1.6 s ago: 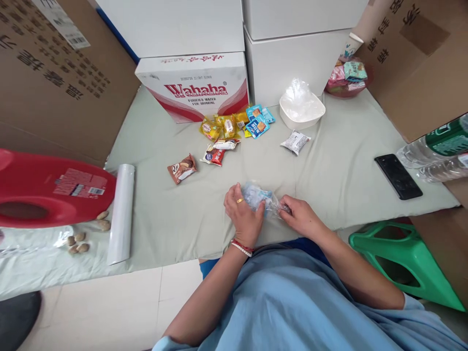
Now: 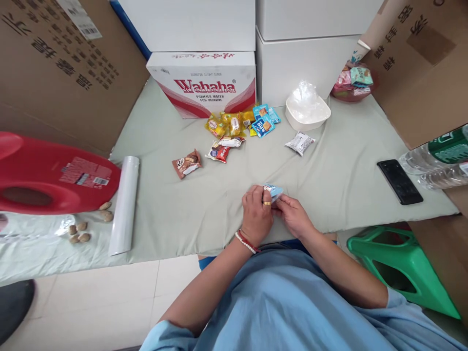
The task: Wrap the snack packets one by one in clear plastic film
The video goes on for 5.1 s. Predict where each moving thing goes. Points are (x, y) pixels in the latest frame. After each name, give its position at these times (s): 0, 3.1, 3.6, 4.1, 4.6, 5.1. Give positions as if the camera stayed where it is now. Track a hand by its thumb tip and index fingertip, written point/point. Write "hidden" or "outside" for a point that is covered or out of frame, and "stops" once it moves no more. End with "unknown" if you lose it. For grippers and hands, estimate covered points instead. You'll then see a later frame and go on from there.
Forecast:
clear plastic film sheet: hidden hidden hidden (302, 94) (282, 138) (252, 159)
right hand: (273, 198)/(270, 201) (307, 93)/(308, 89) (322, 89)/(318, 92) (305, 88)/(300, 89) (280, 136)/(285, 139) (256, 164)/(259, 153)

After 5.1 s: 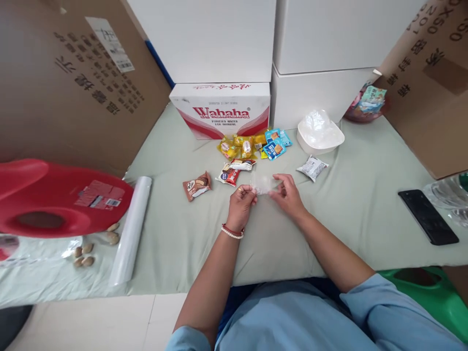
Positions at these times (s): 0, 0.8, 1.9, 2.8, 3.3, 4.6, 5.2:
clear plastic film sheet: (263, 184) (257, 185) (265, 191) (257, 204) (257, 199) (255, 208) (261, 240)
left hand: (258, 189)/(252, 189) (247, 184)/(244, 188) unknown
right hand: (267, 190)/(271, 178) (269, 190)/(267, 193) (281, 182)/(284, 185) (283, 181)/(288, 184) (286, 180)/(290, 182) (269, 222)/(273, 223) (288, 218)/(291, 218)

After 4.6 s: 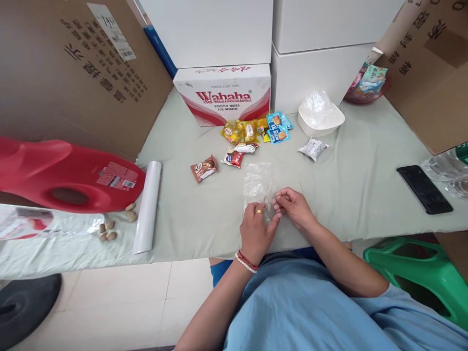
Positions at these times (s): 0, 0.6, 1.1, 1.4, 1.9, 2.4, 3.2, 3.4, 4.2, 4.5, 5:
clear plastic film sheet: (260, 187) (266, 214) (266, 217) (266, 216) (267, 206) (265, 205) (265, 196) stops
red and white snack packet: (245, 148) (245, 148) (245, 148) (245, 148) (245, 148) (245, 148) (244, 149) (247, 143) (330, 178) (330, 175) (261, 198)
left hand: (275, 213)/(267, 206) (240, 198)/(239, 205) (221, 216)/(220, 225) (209, 202)/(212, 212) (219, 184)/(218, 188) (241, 202)/(234, 187) (231, 196)/(228, 182) stops
right hand: (273, 196)/(277, 199) (290, 191)/(294, 193) (301, 193)/(305, 196) (303, 179)/(307, 185) (291, 167)/(290, 169) (294, 214)/(291, 193) (254, 155)/(248, 140) (252, 146)/(247, 139) (330, 188)/(333, 173) (327, 180)/(329, 167) (262, 203)/(256, 190)

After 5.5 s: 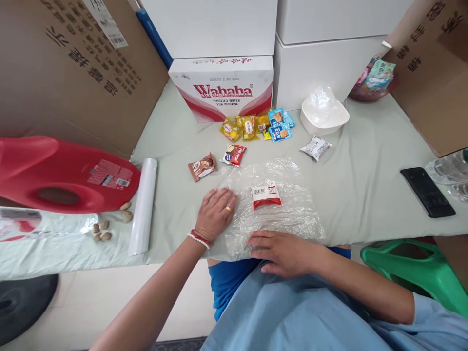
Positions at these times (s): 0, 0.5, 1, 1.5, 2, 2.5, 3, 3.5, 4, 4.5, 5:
blue biscuit packet: hidden hidden hidden hidden hidden (279, 132) (303, 143) (332, 176) (342, 170) (260, 193) (261, 196)
left hand: (233, 204)/(236, 196) (238, 215)/(233, 197) (230, 208)/(228, 226) (224, 210)/(233, 204) (237, 203)/(235, 190) stops
right hand: (261, 273)/(247, 258) (267, 284)/(254, 268) (254, 249)/(247, 231) (252, 286)/(239, 268) (257, 289)/(246, 275) (289, 141)/(285, 135) (315, 142)/(312, 141) (333, 185)/(328, 170) (346, 176)/(342, 171) (269, 197)/(259, 190) (265, 209)/(259, 195)

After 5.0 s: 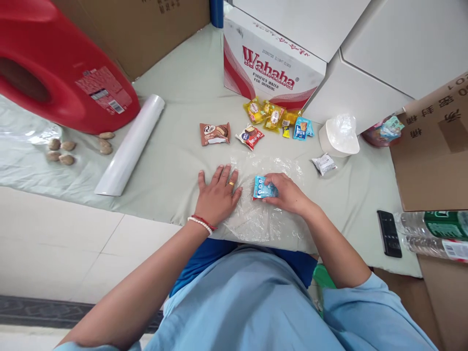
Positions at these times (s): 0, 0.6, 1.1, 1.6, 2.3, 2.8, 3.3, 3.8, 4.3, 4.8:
clear plastic film sheet: (265, 205) (265, 205) (263, 201) (269, 185) (272, 177) (270, 179) (267, 188) (262, 192) stops
left hand: (241, 188)/(240, 171) (233, 191)/(241, 177) (225, 236)/(228, 226) (228, 200)/(228, 201) (235, 171)/(241, 166) (268, 190)/(269, 186) (262, 194)/(264, 199) unknown
right hand: (263, 200)/(263, 185) (290, 212)/(288, 200) (300, 231)/(299, 234) (307, 206)/(306, 209) (295, 165)/(291, 163) (270, 164)/(268, 164) (272, 194)/(259, 185) (270, 197)/(254, 196) (269, 208)/(259, 197) (265, 204)/(256, 198)

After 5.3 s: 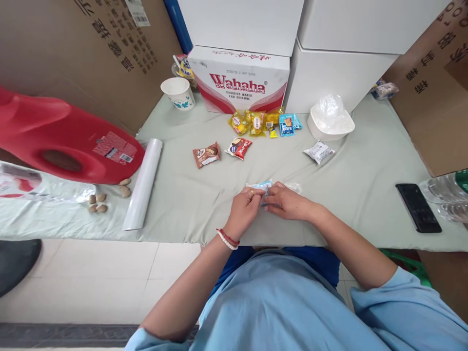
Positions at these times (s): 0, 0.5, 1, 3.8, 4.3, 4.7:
clear plastic film sheet: (267, 189) (268, 190) (252, 187) hidden hidden hidden
blue biscuit packet: (263, 189) (261, 190) (253, 187) hidden hidden hidden
left hand: (258, 195)/(267, 196) (263, 199)/(268, 197) (252, 204)/(261, 199) unknown
right hand: (265, 209)/(263, 210) (285, 189)/(287, 184) (259, 182)/(259, 187) unknown

